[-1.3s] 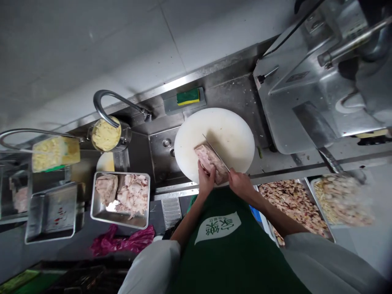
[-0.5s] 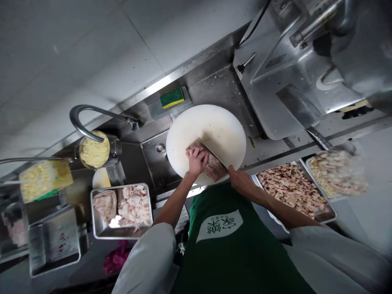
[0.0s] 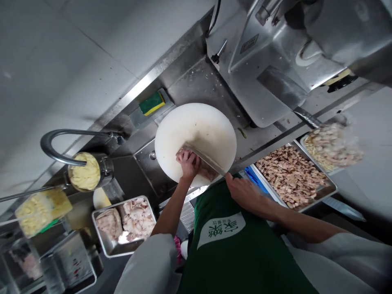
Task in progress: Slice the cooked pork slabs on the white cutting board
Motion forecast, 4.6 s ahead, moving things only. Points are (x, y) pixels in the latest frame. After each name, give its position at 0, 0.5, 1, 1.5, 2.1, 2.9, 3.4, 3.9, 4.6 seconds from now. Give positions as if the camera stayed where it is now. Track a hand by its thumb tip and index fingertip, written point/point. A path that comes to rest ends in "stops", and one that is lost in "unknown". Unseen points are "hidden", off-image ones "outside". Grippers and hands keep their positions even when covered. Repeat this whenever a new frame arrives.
steel cleaver with black handle: (207, 161) (204, 157) (201, 150) (198, 143) (210, 160) (206, 157) (194, 141) (207, 159) (208, 161)
right hand: (233, 182)/(228, 180) (232, 180)/(227, 178) (225, 167)/(221, 164) (216, 158)/(216, 157) (236, 181)/(231, 180) (235, 179)/(229, 178) (214, 159)/(211, 155) (237, 180)/(231, 179) (233, 180)/(229, 179)

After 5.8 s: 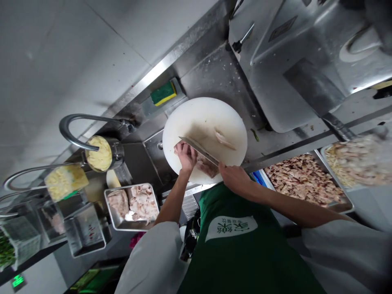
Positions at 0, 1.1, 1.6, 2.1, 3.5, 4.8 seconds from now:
steel cleaver with black handle: (201, 152) (190, 143) (192, 144) (184, 130) hidden (192, 147)
right hand: (224, 170)/(221, 166) (215, 158)/(210, 154) (211, 160)/(210, 160) (204, 146)/(201, 144) unknown

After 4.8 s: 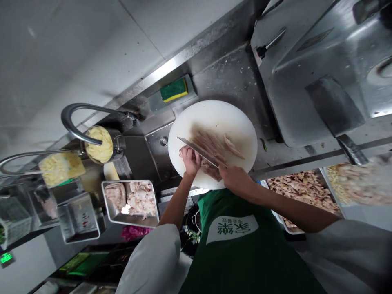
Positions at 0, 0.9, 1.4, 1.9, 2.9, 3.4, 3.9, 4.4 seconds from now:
steel cleaver with black handle: (201, 153) (204, 154) (194, 145) (217, 161) (220, 149) (212, 155) (204, 156) (204, 156)
right hand: (225, 171)/(221, 167) (225, 172)/(221, 169) (215, 167)/(215, 164) (241, 183)/(233, 180) (240, 171)/(238, 166) (237, 173)/(234, 170) (228, 177)/(224, 174) (228, 174)/(222, 171)

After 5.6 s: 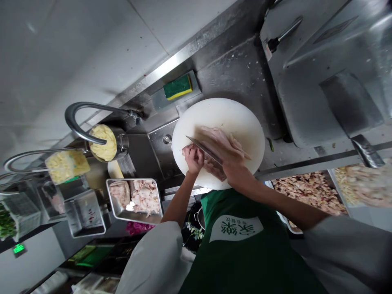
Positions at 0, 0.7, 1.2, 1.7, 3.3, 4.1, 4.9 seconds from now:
steel cleaver with black handle: hidden (216, 158) (214, 137) (253, 132) (291, 164) (242, 165) (248, 167)
long thin pork slice: hidden hidden (203, 153) (209, 153) hidden (204, 139) (186, 138)
left hand: (199, 150)/(199, 148) (199, 150)/(200, 148) (200, 151)/(198, 152) (201, 139)/(200, 138) unknown

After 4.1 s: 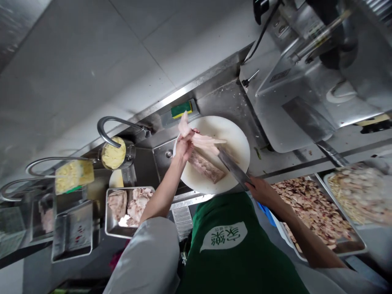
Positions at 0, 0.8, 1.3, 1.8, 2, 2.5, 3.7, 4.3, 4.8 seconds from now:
steel cleaver with black handle: (233, 167) (238, 169) (237, 170) (237, 170) (244, 173) (269, 174) (251, 175) (248, 174) (245, 164)
long thin pork slice: (197, 139) (188, 144) (186, 143) (192, 142) (195, 142) (189, 145) stops
small pork slice: hidden hidden hidden hidden hidden hidden (199, 143) (195, 142) (191, 141)
left hand: (193, 131)/(192, 130) (181, 145)/(178, 144) (185, 137)/(181, 138) (185, 145)/(182, 144) (186, 141)/(186, 139) (230, 153)/(228, 153) (198, 146)/(198, 142) (201, 140)/(202, 139) (193, 143)/(195, 140)
right hand: (247, 183)/(248, 186) (251, 189)/(251, 191) (250, 189)/(251, 193) (248, 189)/(249, 192) (257, 195)/(258, 198) (273, 199)/(273, 203) (268, 199)/(268, 201) (262, 196)/(262, 198) (257, 186)/(257, 189)

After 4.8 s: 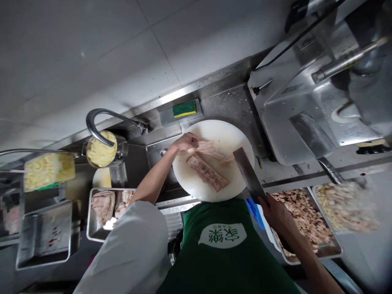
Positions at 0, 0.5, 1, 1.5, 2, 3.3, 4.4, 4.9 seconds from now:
steel cleaver with black handle: (249, 174) (205, 192) (215, 180) (203, 184) (197, 177) (256, 160) (203, 121) (191, 121)
long thin pork slice: (189, 148) (189, 148) (189, 148) (189, 148) (189, 148) (206, 125) (200, 143) (190, 149)
small pork slice: (197, 148) (152, 168) (193, 176) (191, 181) (194, 180) (191, 173) stops
left hand: (197, 148)/(198, 145) (154, 165)/(156, 158) (191, 185)/(187, 180) (186, 189)/(186, 188) (197, 189)/(200, 186) (206, 129)/(205, 126) (192, 146)/(192, 148) (185, 149)/(184, 148)
right hand: (261, 199)/(260, 201) (225, 203)/(227, 205) (233, 197)/(236, 199) (221, 200)/(226, 200) (212, 190)/(217, 191) (263, 184)/(263, 187) (212, 138)/(214, 138) (202, 136)/(204, 137)

